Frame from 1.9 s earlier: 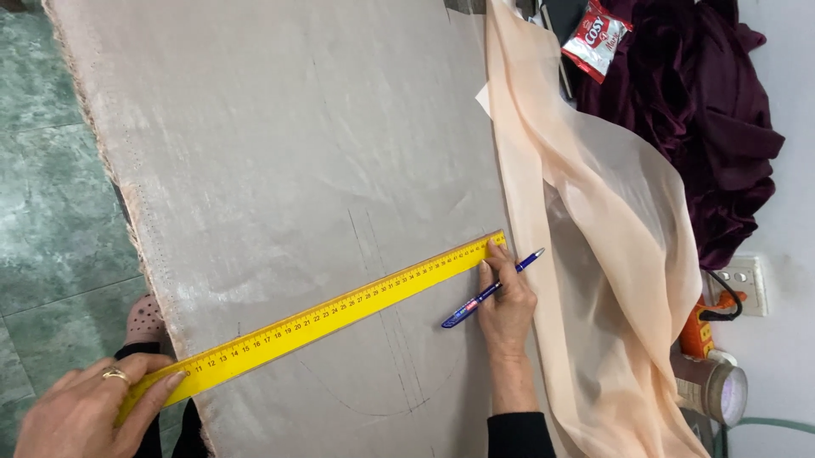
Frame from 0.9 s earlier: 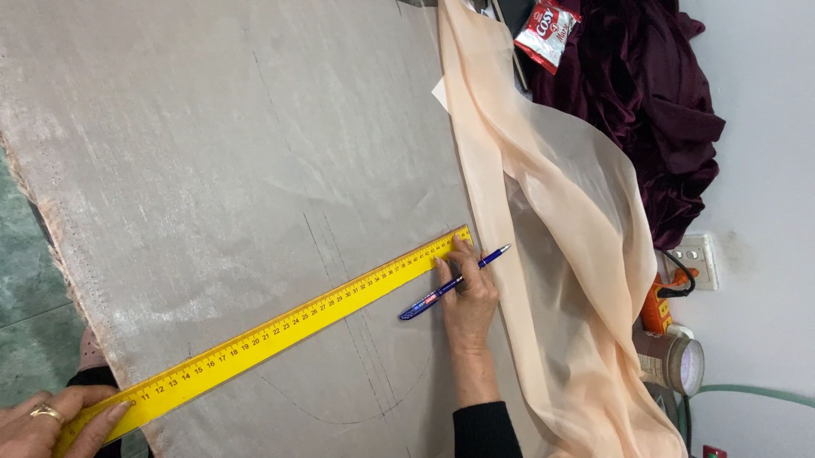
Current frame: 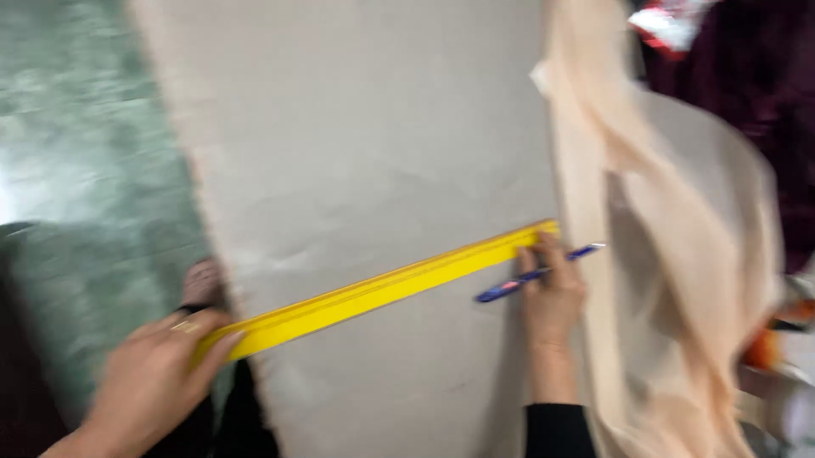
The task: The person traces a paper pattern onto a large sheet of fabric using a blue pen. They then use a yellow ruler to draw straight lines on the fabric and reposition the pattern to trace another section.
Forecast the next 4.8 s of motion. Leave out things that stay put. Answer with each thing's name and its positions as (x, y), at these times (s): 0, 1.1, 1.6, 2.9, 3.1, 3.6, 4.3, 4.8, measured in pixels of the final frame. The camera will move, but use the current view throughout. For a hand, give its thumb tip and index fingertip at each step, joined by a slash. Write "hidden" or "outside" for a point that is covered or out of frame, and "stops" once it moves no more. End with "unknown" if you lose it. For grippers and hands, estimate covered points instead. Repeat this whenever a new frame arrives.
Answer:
yellow ruler: (357, 299) (324, 314) (335, 307) (281, 328) (284, 325) (341, 302) (356, 300) (355, 301)
blue pen: (537, 274) (536, 273) (538, 274) (323, 302) (340, 295) (395, 279) (454, 265) (450, 267)
left hand: (235, 340)/(230, 331) (355, 350)/(381, 308) (350, 356)/(376, 333) (367, 351)/(376, 303) (363, 359)/(388, 312) (356, 369)/(384, 346) (382, 361)/(397, 323) (397, 349)/(412, 321)
right hand: (525, 252)/(540, 232) (523, 249)/(532, 246) (527, 252)/(538, 237) (275, 321)/(266, 312) (291, 311)/(286, 303) (353, 288)/(343, 283) (413, 269)/(404, 265) (412, 271)/(404, 265)

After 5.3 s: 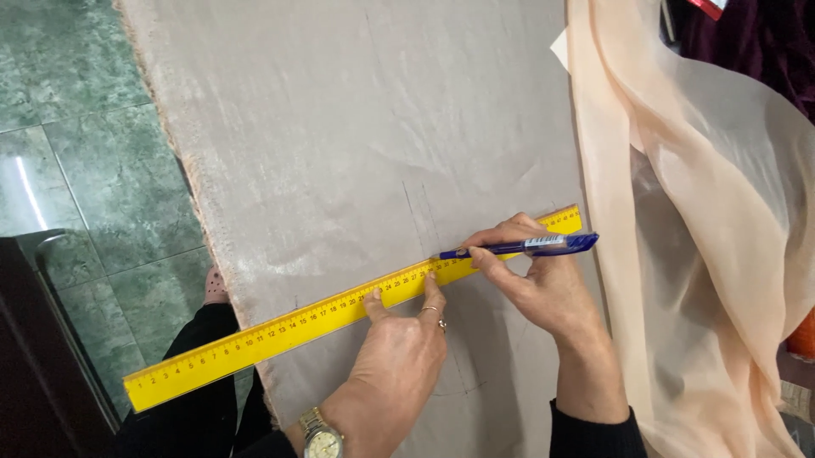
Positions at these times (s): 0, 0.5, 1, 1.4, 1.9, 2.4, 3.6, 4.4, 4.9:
yellow ruler: (359, 303) (353, 306) (384, 294) (366, 305) (360, 309) (359, 309) (383, 297) (405, 288) (411, 285)
blue pen: (516, 248) (579, 262) (556, 271) (560, 275) (609, 255) (538, 248) (623, 213) (650, 197) (683, 195)
left hand: (406, 347)/(424, 317) (401, 349)/(421, 316) (436, 334)/(432, 318) (483, 305)/(489, 284) (488, 307)/(494, 287) (489, 305)/(500, 284) (506, 292)/(513, 274) (510, 288)/(535, 261) (509, 288)/(534, 260)
right hand: (474, 251)/(465, 250) (569, 272)/(557, 228) (541, 260)/(537, 237) (541, 266)/(534, 243) (580, 242)/(551, 223) (499, 249)/(488, 249) (585, 204)/(571, 214) (614, 189)/(596, 199) (648, 184)/(631, 192)

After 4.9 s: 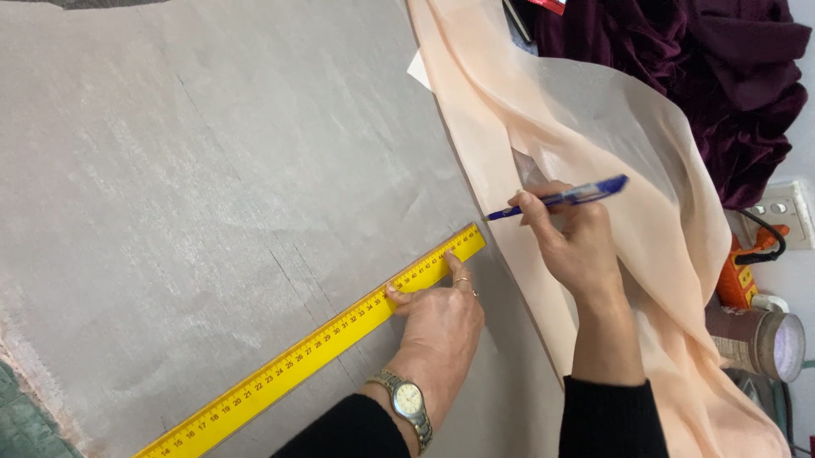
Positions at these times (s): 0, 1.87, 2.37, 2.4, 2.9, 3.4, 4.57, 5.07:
yellow ruler: (323, 345) outside outside outside outside outside hidden outside
blue pen: (556, 200) outside outside outside outside outside hidden outside
tan paper sleeve pattern: hidden outside outside outside outside outside (583, 455) (335, 348)
right hand: (522, 195)/(512, 204) outside outside outside outside outside unknown

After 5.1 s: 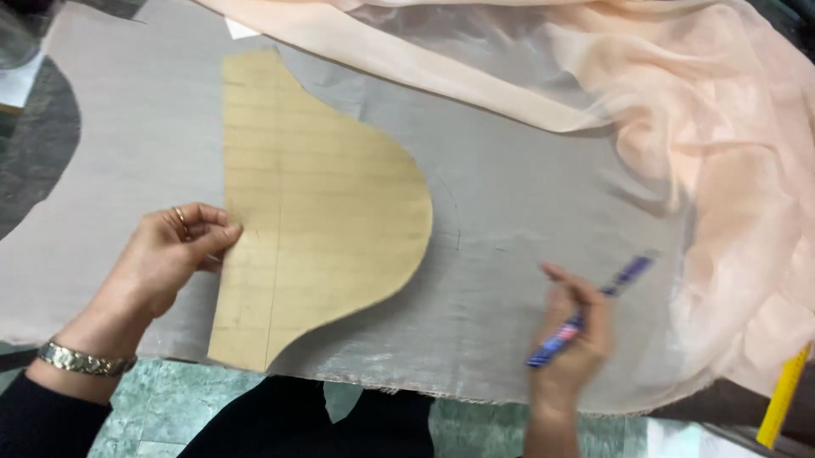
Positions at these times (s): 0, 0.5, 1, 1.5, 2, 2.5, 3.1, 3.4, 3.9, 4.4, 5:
blue pen: (591, 312) (484, 263) (461, 239) (454, 233) (500, 263) (471, 260) (444, 257) (446, 259) (443, 255) stops
left hand: (234, 230)/(231, 227) (239, 228)/(236, 226) (248, 230)/(244, 217) (244, 226)/(244, 211) (238, 224)/(237, 215) stops
right hand: (565, 283)/(566, 281) (448, 256)/(452, 241) (419, 237)/(430, 223) (416, 229)/(423, 216) (480, 243)/(476, 234) (445, 248)/(442, 233) (417, 252)/(416, 239) (419, 253)/(416, 242) (418, 252)/(416, 236) stops

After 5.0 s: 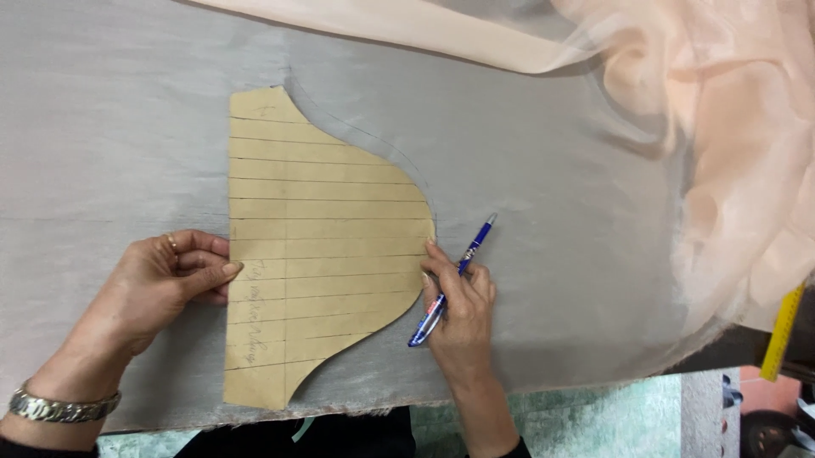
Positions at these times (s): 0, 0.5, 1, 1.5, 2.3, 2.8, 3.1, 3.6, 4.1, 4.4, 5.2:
blue pen: (452, 281) (460, 281) (464, 277) (461, 278) (457, 273) (464, 280) (466, 279) (469, 280) (465, 279) (461, 281) (467, 284)
tan paper sleeve pattern: (321, 247) (327, 242) (325, 235) (323, 233) (327, 224) (335, 231) (337, 230) (340, 231) (334, 230) (323, 234) (334, 235)
left hand: (234, 268)/(231, 256) (248, 270)/(224, 264) (248, 268)/(225, 264) (243, 269)/(226, 264) (290, 356)/(284, 293) (298, 362)/(277, 278) (300, 360)/(278, 269) (303, 360)/(283, 268) (298, 358)/(278, 280) (222, 350)/(229, 331) (260, 314)/(257, 269)
right hand: (426, 279)/(419, 263) (431, 282)/(428, 267) (432, 279)/(429, 267) (431, 277)/(427, 266) (427, 275)/(421, 265) (432, 279)/(428, 263) (437, 277)/(431, 272) stops

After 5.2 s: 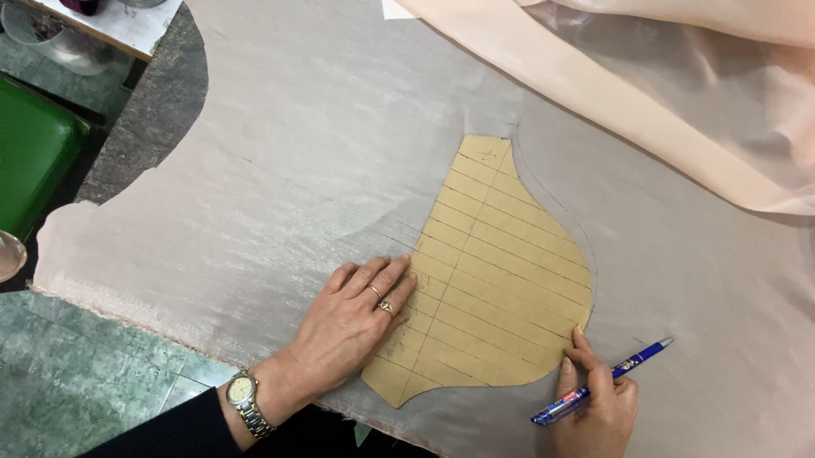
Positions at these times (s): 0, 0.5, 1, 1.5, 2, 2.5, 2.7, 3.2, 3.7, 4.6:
blue pen: (602, 382) (601, 381) (603, 388) (602, 384) (589, 382) (595, 377) (597, 377) (604, 392) (592, 384) (578, 374)
tan paper sleeve pattern: (490, 275) (488, 276) (491, 283) (492, 280) (475, 281) (480, 272) (484, 272) (487, 273) (487, 273) (481, 267)
left hand: (401, 314)/(414, 275) (403, 314)/(411, 277) (378, 367)/(395, 344) (407, 311)/(433, 286) (404, 296)/(426, 294) (459, 310)/(503, 329) (468, 312)/(535, 340) (449, 297)/(530, 342) (465, 308)/(533, 341) (440, 352)/(473, 346)
right hand: (569, 360)/(564, 352) (561, 361)/(566, 352) (562, 368)/(568, 358) (558, 368)/(566, 359) (549, 365)/(559, 352) (556, 364)/(563, 350) (559, 363)/(568, 351) (562, 376)/(575, 365) (558, 366)/(569, 352) (505, 358)/(555, 337)

